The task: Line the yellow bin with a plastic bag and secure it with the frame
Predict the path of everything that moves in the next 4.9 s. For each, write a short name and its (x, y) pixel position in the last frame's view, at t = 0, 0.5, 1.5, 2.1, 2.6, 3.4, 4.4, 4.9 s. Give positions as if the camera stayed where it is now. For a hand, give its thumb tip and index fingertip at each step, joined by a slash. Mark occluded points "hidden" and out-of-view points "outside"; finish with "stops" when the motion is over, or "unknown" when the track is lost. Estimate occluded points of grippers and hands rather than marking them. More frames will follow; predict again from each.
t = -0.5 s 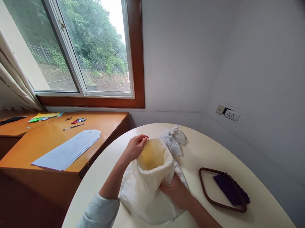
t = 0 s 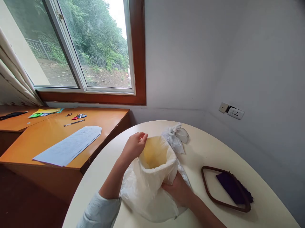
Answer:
yellow bin: (154, 167) (154, 167) (153, 167) (153, 168) (153, 169) (155, 176) (158, 178) (158, 178)
white plastic liner bag: (152, 191) (152, 191) (151, 191) (150, 194) (149, 195) (147, 200) (152, 199) (152, 201)
left hand: (148, 135)/(148, 141) (147, 137)/(143, 143) (145, 137)/(142, 143) (142, 136)/(140, 143) (142, 140)/(136, 148) (154, 146)/(153, 150) (156, 149)/(158, 154) (156, 147)/(156, 152)
right hand: (160, 183)/(163, 165) (160, 183)/(162, 164) (175, 173)/(169, 159) (176, 175)/(170, 164) (175, 177)/(166, 167) (159, 169)/(153, 166) (148, 174)/(148, 166) (151, 175)/(151, 169)

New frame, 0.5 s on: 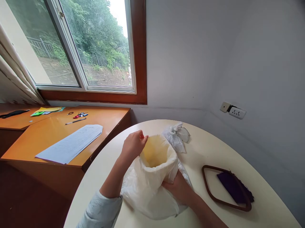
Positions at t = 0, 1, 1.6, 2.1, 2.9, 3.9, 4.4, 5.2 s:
yellow bin: (155, 165) (155, 165) (154, 166) (154, 167) (156, 174) (159, 176) (159, 176) (158, 171)
white plastic liner bag: (152, 189) (153, 189) (151, 191) (151, 192) (149, 196) (153, 196) (154, 197) (153, 194)
left hand: (148, 135)/(144, 141) (146, 136)/(143, 142) (143, 134)/(141, 141) (143, 139)/(137, 146) (155, 145)/(155, 148) (158, 148)/(159, 153) (158, 146)/(157, 150) (157, 143)/(155, 147)
right hand: (161, 181)/(163, 163) (176, 171)/(171, 158) (177, 173)/(172, 162) (176, 175)/(167, 166) (161, 168)/(154, 164) (149, 172)/(149, 164) (151, 174)/(152, 168) (158, 178)/(157, 177)

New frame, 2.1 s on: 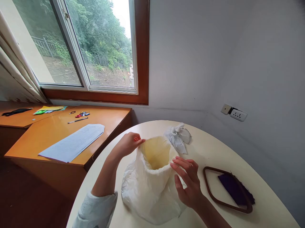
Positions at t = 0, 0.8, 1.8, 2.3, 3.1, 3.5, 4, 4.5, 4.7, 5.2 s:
yellow bin: (157, 167) (159, 174) (162, 176) (162, 176) (161, 171) (161, 170) (158, 166) (157, 165) (157, 165) (159, 171)
white plastic liner bag: (153, 192) (152, 195) (156, 196) (156, 197) (156, 194) (156, 194) (157, 189) (156, 189) (157, 191) (161, 203)
left hand: (147, 139)/(140, 146) (159, 145)/(158, 148) (161, 148)/(162, 153) (161, 146)/(160, 150) (160, 143)/(158, 147) (159, 142)/(157, 147) (152, 137)/(147, 144) (150, 136)/(146, 144) (151, 135)/(148, 144) (146, 132)/(145, 132)
right hand: (179, 176)/(170, 166) (164, 168)/(157, 164) (151, 172)/(151, 165) (153, 174)/(154, 168) (160, 178)/(159, 178) (159, 177)/(157, 177) (171, 151)/(165, 141) (166, 166)/(170, 137) unknown

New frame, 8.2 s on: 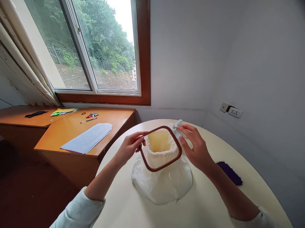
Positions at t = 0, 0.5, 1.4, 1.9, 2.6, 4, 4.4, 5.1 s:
brown square bin frame: (161, 148) (153, 154) (160, 138) (160, 140) stops
left hand: (146, 137)/(150, 133) (151, 130)/(156, 130) (153, 134)/(148, 124) unknown
right hand: (182, 138)/(177, 128) (163, 134)/(160, 138) (174, 137)/(171, 139) (173, 138)/(171, 138) (175, 139)/(171, 136) (171, 137)/(168, 130) stops

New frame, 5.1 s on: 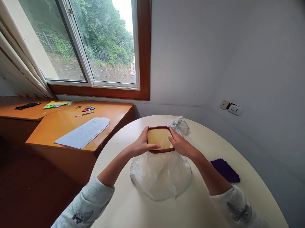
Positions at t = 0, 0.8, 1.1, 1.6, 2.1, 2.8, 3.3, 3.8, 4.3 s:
yellow bin: (160, 152) (161, 153) (161, 154) (176, 148) (217, 152) (212, 150) (209, 145) stops
white plastic liner bag: (161, 173) (161, 173) (161, 173) (181, 173) (219, 175) (213, 167) (211, 162) stops
brown square bin frame: (160, 139) (161, 140) (162, 140) (176, 132) (220, 135) (215, 136) (212, 131) stops
purple cloth: (225, 170) (230, 170) (226, 172) (227, 172) (242, 178) (250, 199) (245, 201) (246, 202) (251, 205)
left hand: (159, 145)/(148, 126) (154, 158)/(154, 144) (157, 157)/(150, 149) (170, 152)/(160, 143) (222, 154)/(206, 143) (218, 152)/(206, 142) (215, 146)/(205, 136) (208, 149)/(204, 128) (159, 182)/(162, 158)
right hand: (170, 135)/(169, 126) (214, 154)/(213, 147) (225, 172)/(225, 164) (222, 175)/(222, 167) (233, 190)/(230, 176) (243, 205)/(243, 194) (247, 215)/(243, 200) (261, 222)/(243, 202) (233, 196)/(221, 187)

